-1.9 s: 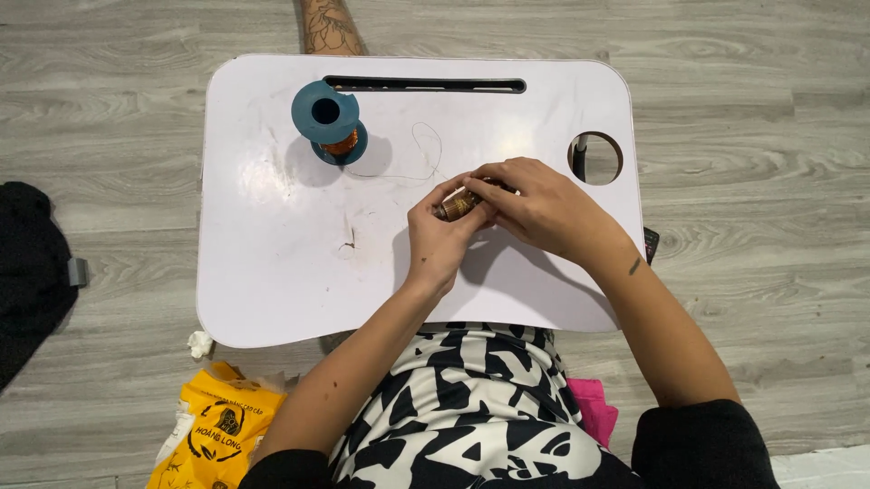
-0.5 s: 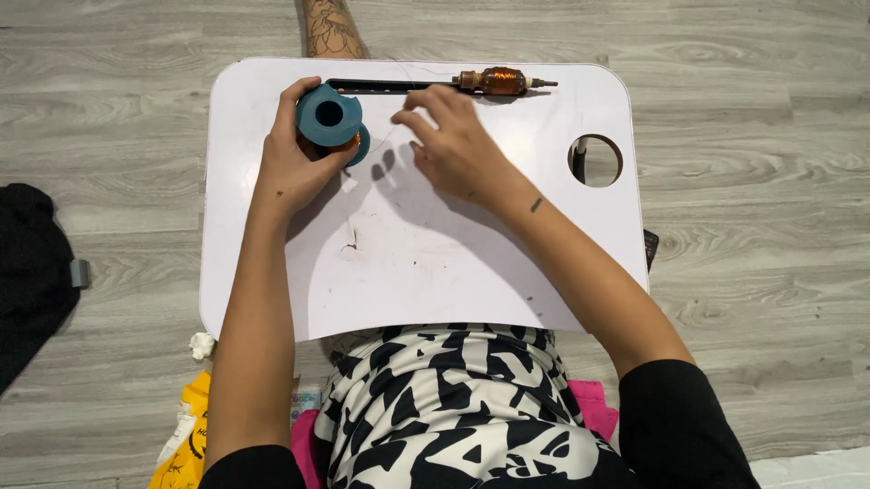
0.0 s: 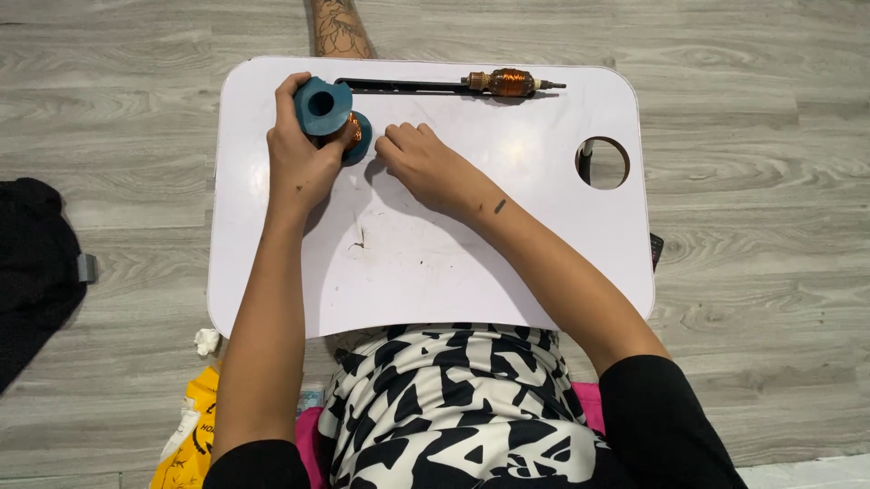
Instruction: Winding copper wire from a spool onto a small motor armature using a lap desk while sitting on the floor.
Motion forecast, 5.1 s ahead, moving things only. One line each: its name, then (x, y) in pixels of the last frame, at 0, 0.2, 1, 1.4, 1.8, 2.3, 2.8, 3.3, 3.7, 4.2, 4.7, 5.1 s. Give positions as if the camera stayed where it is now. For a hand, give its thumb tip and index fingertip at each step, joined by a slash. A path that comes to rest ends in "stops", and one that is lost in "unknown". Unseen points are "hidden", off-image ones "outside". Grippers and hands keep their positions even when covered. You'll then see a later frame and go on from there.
teal spool of copper wire: (337, 122) (325, 121) (295, 105) (365, 133) (401, 179) (375, 102) (408, 169) (376, 107) (411, 137) (410, 140) (395, 109) (404, 102)
small copper-wound motor armature: (510, 83) (510, 83) (510, 83) (510, 83) (510, 83) (510, 83) (510, 83) (510, 83) (510, 83) (493, 94) (478, 119) (474, 122)
left hand: (352, 131)/(311, 75) (342, 128)/(294, 72) (285, 93)/(283, 96) (376, 130)/(333, 105) (388, 162)/(393, 141) (336, 81)/(360, 80) (394, 141)/(408, 138) (343, 89)/(363, 88) (414, 122)/(402, 99) (382, 109)/(412, 114) (381, 113)/(386, 89) (418, 112)/(379, 79)
right hand: (391, 162)/(388, 156) (386, 159)/(394, 157) (401, 184)/(402, 184) (400, 159)/(394, 159) (446, 127)/(439, 126) (414, 182)/(401, 182) (453, 134)/(444, 135) (418, 169)/(416, 166) (444, 141)/(436, 139) (449, 138)/(433, 135) (429, 153)/(419, 146) (424, 150)/(418, 146)

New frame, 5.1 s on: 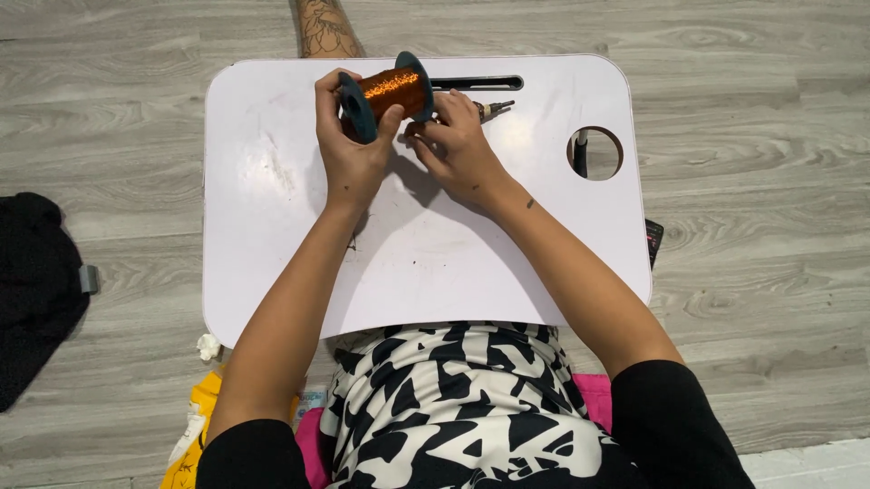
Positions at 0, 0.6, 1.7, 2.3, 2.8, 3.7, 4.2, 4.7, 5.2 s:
teal spool of copper wire: (386, 98) (370, 103) (361, 119) (370, 122) (356, 120) (349, 109) (348, 109) (343, 109) (291, 91)
small copper-wound motor armature: (461, 115) (447, 124) (454, 127) (455, 127) (455, 122) (460, 144) (482, 111) (503, 89) (503, 107)
left hand: (401, 108)/(360, 76) (399, 116)/(355, 63) (383, 152)/(330, 60) (392, 141)/(375, 124) (373, 149)/(354, 90) (365, 126)/(347, 80) (366, 128)/(347, 82) (360, 128)/(343, 81) (318, 99)/(277, 60)
right hand: (412, 146)/(406, 142) (411, 151)/(396, 137) (414, 129)/(402, 124) (456, 152)/(456, 121) (461, 135)/(456, 110) (457, 161)/(451, 126) (468, 122)/(473, 106) (493, 99)/(493, 86) (495, 125)/(503, 89)

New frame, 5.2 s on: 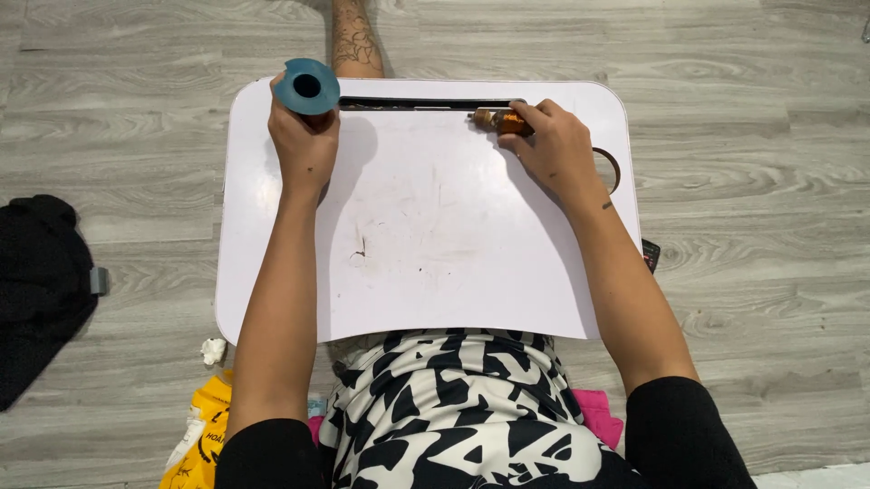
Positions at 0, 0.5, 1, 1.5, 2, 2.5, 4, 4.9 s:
teal spool of copper wire: (311, 101) (284, 97) (263, 97) (281, 109) (297, 253) (372, 305) (422, 157) (402, 135)
small copper-wound motor armature: (511, 124) (550, 101) (555, 96) (544, 91) (510, 96) stops
left hand: (336, 109)/(301, 72) (313, 100)/(269, 72) (295, 98)/(253, 80) (315, 120)/(281, 85) (329, 285)/(324, 241) (386, 334)/(399, 301) (416, 148)/(421, 129) (379, 126)/(385, 125)
right hand: (503, 140)/(512, 107) (568, 80)/(543, 99) (549, 89)/(542, 93) (530, 107)/(539, 77) (507, 107)/(501, 81) (496, 107)/(497, 74) (469, 153)/(473, 157) (452, 190)/(447, 191)

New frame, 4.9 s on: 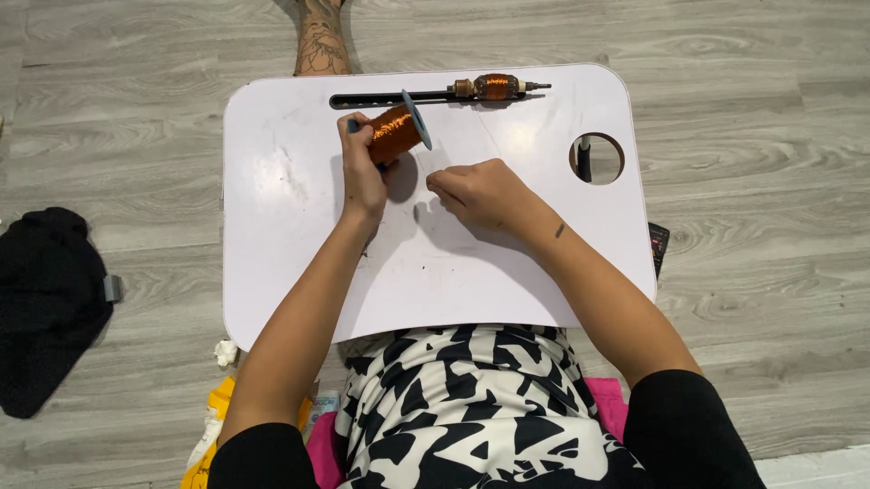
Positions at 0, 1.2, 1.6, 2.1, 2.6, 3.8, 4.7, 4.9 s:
teal spool of copper wire: (389, 133) (392, 125) (402, 120) (402, 137) (413, 139) (409, 152) (356, 126) (331, 120)
small copper-wound motor armature: (495, 87) (495, 87) (495, 87) (495, 87) (495, 87) (451, 89) (492, 112) (494, 115)
left hand: (365, 125)/(371, 123) (384, 128)/(373, 116) (417, 134)/(378, 95) (426, 152)/(391, 100) (421, 166)/(399, 97) (429, 177)/(416, 141) (379, 145)/(363, 116) (358, 133)/(338, 108)
right hand: (443, 185)/(438, 187) (427, 165)/(430, 164) (435, 160)/(430, 157) (435, 157)/(432, 151) (444, 142)/(438, 141) (487, 95)/(447, 55) (514, 127)/(490, 90) (512, 129)/(493, 89)

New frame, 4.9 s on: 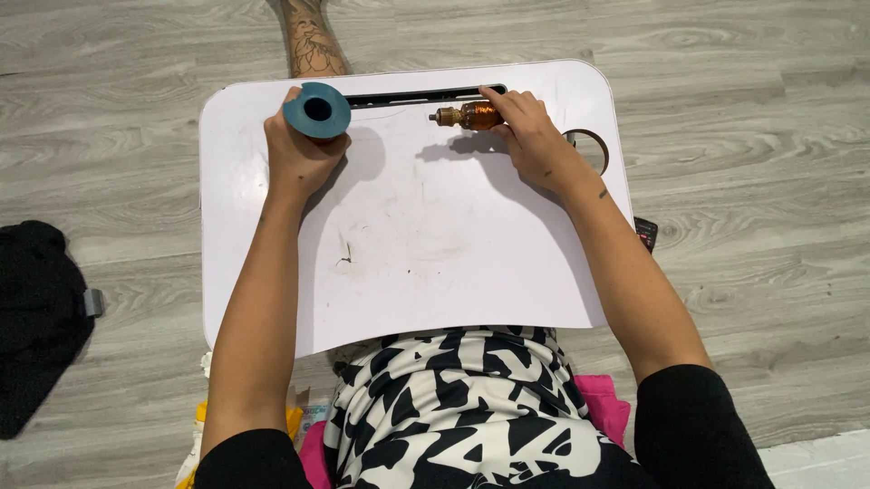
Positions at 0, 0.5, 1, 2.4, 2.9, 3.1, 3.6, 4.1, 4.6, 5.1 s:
teal spool of copper wire: (319, 122) (248, 109) (216, 110) (206, 113) (226, 110) (264, 114) (343, 143) (352, 162) (384, 161) (409, 149)
small copper-wound motor armature: (480, 115) (507, 95) (545, 72) (507, 80) (487, 88) stops
left hand: (347, 135)/(326, 111) (280, 109)/(249, 94) (242, 106)/(214, 97) (231, 103)/(200, 95) (259, 105)/(238, 95) (297, 113)/(270, 91) (375, 155)/(357, 130) (382, 191)/(380, 164) (388, 164)/(414, 135) (401, 139)/(428, 84)
right hand: (500, 129)/(480, 89) (525, 108)/(511, 69) (555, 89)/(556, 54) (524, 97)/(518, 54) (497, 103)/(491, 66) (491, 101)/(487, 55) (501, 93)/(453, 78) (495, 117)/(473, 114) (489, 92)/(472, 95) (492, 84)/(482, 88)

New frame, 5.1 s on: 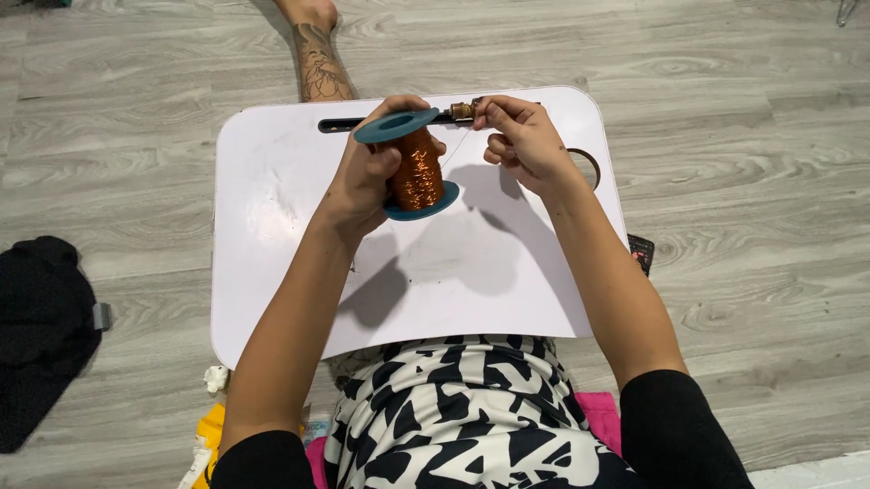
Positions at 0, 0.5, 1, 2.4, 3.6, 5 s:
teal spool of copper wire: (411, 164) (423, 147) (371, 87) (389, 171) (397, 122) (396, 138)
left hand: (403, 155)/(428, 104) (408, 156)/(417, 92) (341, 83)/(343, 61) (403, 155)/(382, 128) (412, 124)/(378, 84) (420, 145)/(396, 138)
right hand: (489, 103)/(479, 106) (480, 111)/(475, 117) (410, 208)/(393, 208) (418, 186)/(410, 192) (415, 175)/(408, 170) (424, 138)/(420, 136)

